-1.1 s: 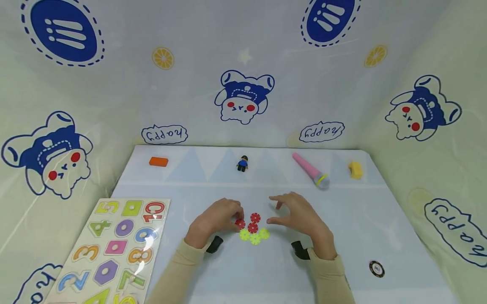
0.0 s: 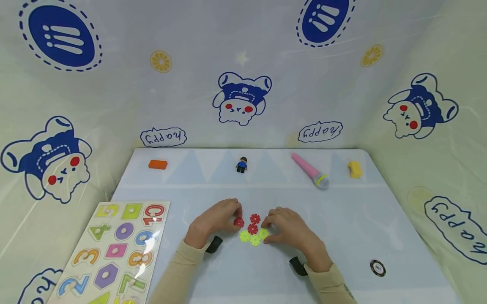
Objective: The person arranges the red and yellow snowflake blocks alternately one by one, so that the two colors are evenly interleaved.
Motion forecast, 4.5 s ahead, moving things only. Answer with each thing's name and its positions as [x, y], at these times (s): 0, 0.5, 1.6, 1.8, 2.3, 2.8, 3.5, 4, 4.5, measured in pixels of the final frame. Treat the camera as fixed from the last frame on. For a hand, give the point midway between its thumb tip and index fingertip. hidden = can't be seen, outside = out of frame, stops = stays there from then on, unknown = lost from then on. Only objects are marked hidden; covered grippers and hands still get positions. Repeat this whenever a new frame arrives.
red snowflake block: [239, 223] [238, 226] [237, 229] [235, 221] [233, 189] stops
yellow snowflake block: [263, 233] [263, 235] [263, 234] [264, 233] [264, 233] [256, 194] [241, 192] stops
left hand: [238, 226] [238, 230] [237, 233] [235, 225] [234, 194] [234, 194] [234, 194] [234, 195] [240, 194]
right hand: [263, 238] [263, 239] [263, 238] [263, 238] [264, 238] [254, 198] [239, 194] [241, 195] [244, 194]

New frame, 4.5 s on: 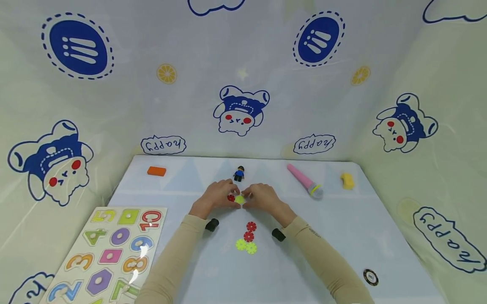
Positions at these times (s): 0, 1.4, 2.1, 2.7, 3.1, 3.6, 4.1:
red snowflake block: [251, 226] [250, 229] [248, 199] stops
left hand: [237, 201] [238, 202] [238, 202] [238, 201] [242, 200] [248, 202] [248, 202]
right hand: [241, 201] [249, 232] [247, 203] [247, 203] [249, 202] [254, 228] [252, 258]

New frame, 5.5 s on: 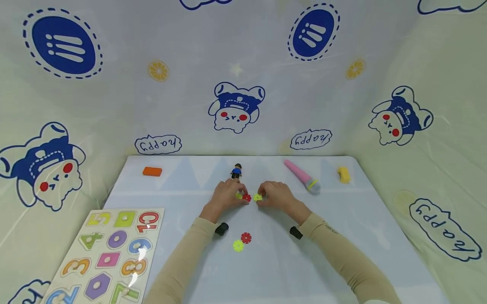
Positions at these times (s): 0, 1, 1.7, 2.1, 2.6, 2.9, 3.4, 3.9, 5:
red snowflake block: [246, 237] [246, 237] [246, 237] [247, 239] [248, 241] [249, 239] [263, 195] [266, 189] [264, 198]
right hand: [257, 200] [255, 198] [250, 238] [246, 244] [245, 244] [248, 240] [260, 198] [264, 192] [262, 201]

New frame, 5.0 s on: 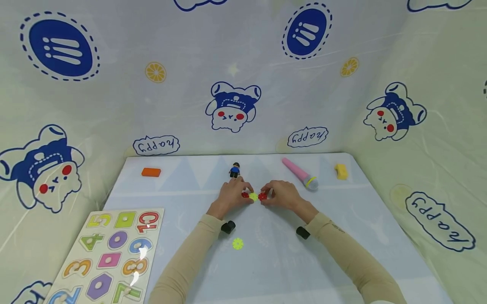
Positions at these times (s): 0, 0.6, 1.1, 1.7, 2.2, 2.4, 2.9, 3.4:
yellow snowflake block: [237, 244] [237, 244] [237, 247] [239, 247] [265, 201] [273, 191] [274, 197] [272, 197]
left hand: [251, 198] [260, 200] stops
right hand: [260, 199] [236, 249] [233, 252] [237, 249] [263, 203] [272, 196] [272, 200] [270, 199]

